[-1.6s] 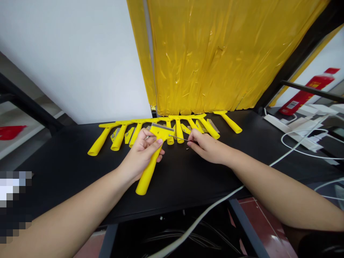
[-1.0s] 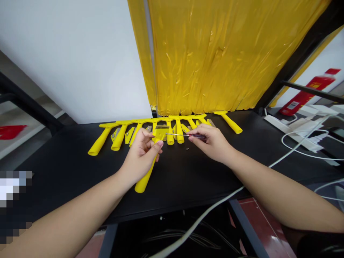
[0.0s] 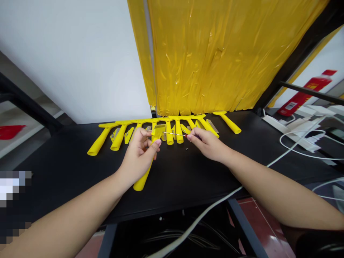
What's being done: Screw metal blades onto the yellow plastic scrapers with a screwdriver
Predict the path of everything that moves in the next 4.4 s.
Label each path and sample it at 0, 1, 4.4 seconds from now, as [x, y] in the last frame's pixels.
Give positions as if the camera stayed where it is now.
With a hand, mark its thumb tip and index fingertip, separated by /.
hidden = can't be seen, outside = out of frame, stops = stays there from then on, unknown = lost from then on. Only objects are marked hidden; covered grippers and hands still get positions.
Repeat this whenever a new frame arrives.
yellow plastic scraper: [149, 161] [149, 160] [157, 171]

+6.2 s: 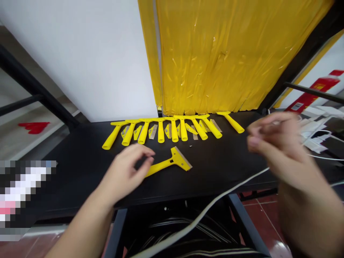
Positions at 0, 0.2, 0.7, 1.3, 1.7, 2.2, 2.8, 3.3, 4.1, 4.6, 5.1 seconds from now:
yellow plastic scraper: [164, 165] [166, 165] [163, 155] [164, 139] [154, 140] [158, 153] [164, 162] [166, 153] [169, 144] [168, 143] [160, 154]
small screwdriver: hidden [218, 149] [218, 142] [198, 130] [178, 165] [187, 167] [190, 139] [197, 128] [189, 142] [198, 130] [190, 146]
left hand: [150, 158]/[153, 155] [161, 171]/[165, 164] [158, 162]/[162, 154] [165, 144]/[164, 139] [164, 136]/[162, 134] [170, 146]/[169, 138] [177, 153]/[178, 150] [173, 154]/[178, 147] [170, 150]/[175, 147] [168, 148]/[178, 144] [172, 143]/[170, 138]
right hand: [239, 141]/[241, 133] [220, 152]/[221, 153] [218, 147]/[219, 151] [192, 141]/[192, 141] [178, 161]/[174, 164] [189, 163]/[188, 167] [183, 144]/[183, 144] [187, 134]/[190, 135] [180, 148]/[184, 147] [189, 135]/[191, 134] [192, 147]/[191, 151]

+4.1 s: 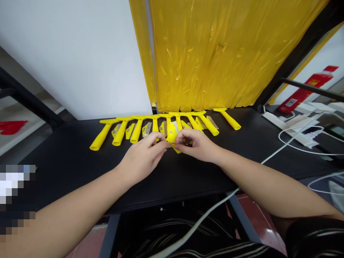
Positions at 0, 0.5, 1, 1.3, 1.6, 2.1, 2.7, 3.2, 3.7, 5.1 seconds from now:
yellow plastic scraper: [164, 143] [163, 142] [155, 153] [153, 152] [159, 158] [162, 161] [149, 148] [151, 152] [150, 148] [149, 149]
small screwdriver: [185, 141] [195, 128] [186, 145] [187, 138] [190, 131] [186, 136] [183, 131] [182, 134] [185, 129] [184, 132]
tiny metal screw: [187, 145] [187, 145] [187, 144] [184, 140] [178, 136] hidden hidden hidden hidden hidden
left hand: [165, 150]/[170, 146] [162, 148]/[173, 143] [166, 143]/[164, 137] [165, 139]/[160, 134] [171, 146]/[170, 141] [175, 150]/[173, 143] [160, 134]/[152, 128] [163, 137]/[156, 131] [160, 137]/[156, 132] [159, 137]/[157, 133]
right hand: [175, 148]/[179, 146] [185, 134]/[188, 132] [188, 146]/[187, 149] [185, 142]/[186, 144] [179, 137]/[178, 137] [175, 142]/[181, 138] [186, 135]/[182, 134] [184, 137]/[180, 136] [183, 132]/[184, 129] [183, 127]/[186, 138]

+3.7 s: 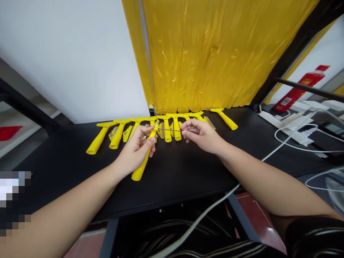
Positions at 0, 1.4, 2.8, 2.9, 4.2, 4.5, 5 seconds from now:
yellow plastic scraper: [147, 150] [146, 151] [154, 123] [155, 119] [168, 140] [171, 132] [206, 97]
small screwdriver: [182, 130] [181, 133] [186, 127] [184, 127] [178, 153] stops
left hand: [157, 139]/[153, 134] [156, 139]/[154, 135] [157, 128]/[160, 120] [156, 129]/[160, 121] [166, 140]/[167, 116] [168, 142]/[161, 110] [170, 151]/[172, 130]
right hand: [180, 134]/[181, 131] [180, 129]/[184, 139] [184, 122]/[192, 132] [183, 123]/[191, 134] [172, 150]/[171, 152] [183, 137]/[178, 136] [210, 109]/[210, 102]

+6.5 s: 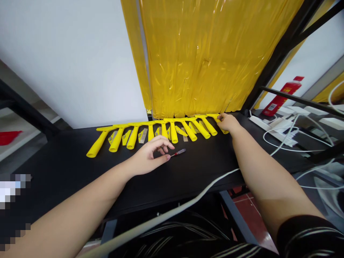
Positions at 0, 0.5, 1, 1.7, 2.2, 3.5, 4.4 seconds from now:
yellow plastic scraper: [199, 128] [199, 128] [199, 128] [199, 127] [198, 125] [165, 148] [162, 156]
yellow plastic clamp plate: [193, 128] [193, 128] [193, 128] [193, 128] [193, 128] [201, 127] [204, 132]
metal scraper blade: [204, 127] [204, 127] [204, 127] hidden hidden hidden [216, 140]
left hand: [170, 156]/[174, 151] [170, 156]/[174, 151] [170, 157]/[174, 152] [170, 157]/[174, 153] [171, 157]/[174, 154] [167, 161]/[163, 158] [162, 161]/[155, 160]
right hand: [217, 123]/[218, 119] [205, 124]/[208, 124] [207, 123]/[210, 125] [196, 130]/[199, 125] [198, 127]/[199, 123] [203, 131]/[204, 129] [209, 137]/[207, 133]

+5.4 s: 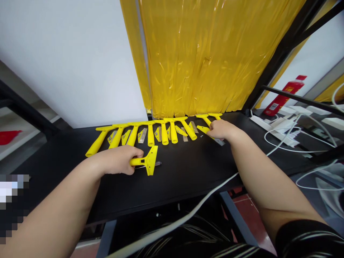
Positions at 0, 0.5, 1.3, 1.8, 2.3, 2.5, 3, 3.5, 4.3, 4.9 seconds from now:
small screwdriver: [157, 164] hidden hidden [82, 182] stops
yellow plastic scraper: [140, 161] [148, 161] [160, 161] [159, 161] [158, 161] [158, 161] [158, 161] [162, 158] stops
yellow plastic clamp plate: [204, 130] [204, 132] [206, 134] [184, 166] stops
metal scraper blade: [217, 140] [217, 141] [218, 143] [218, 143] [215, 143] [214, 145] [213, 148] [190, 149] [181, 140] [183, 142]
right hand: [208, 134]/[212, 136] [210, 136]/[212, 137] [203, 124]/[202, 124] [194, 141]/[194, 139] [215, 143]/[210, 140] [214, 145]/[208, 142] [213, 149]/[206, 144] [185, 149]/[188, 147] [185, 133]/[186, 132] [184, 137]/[189, 133]

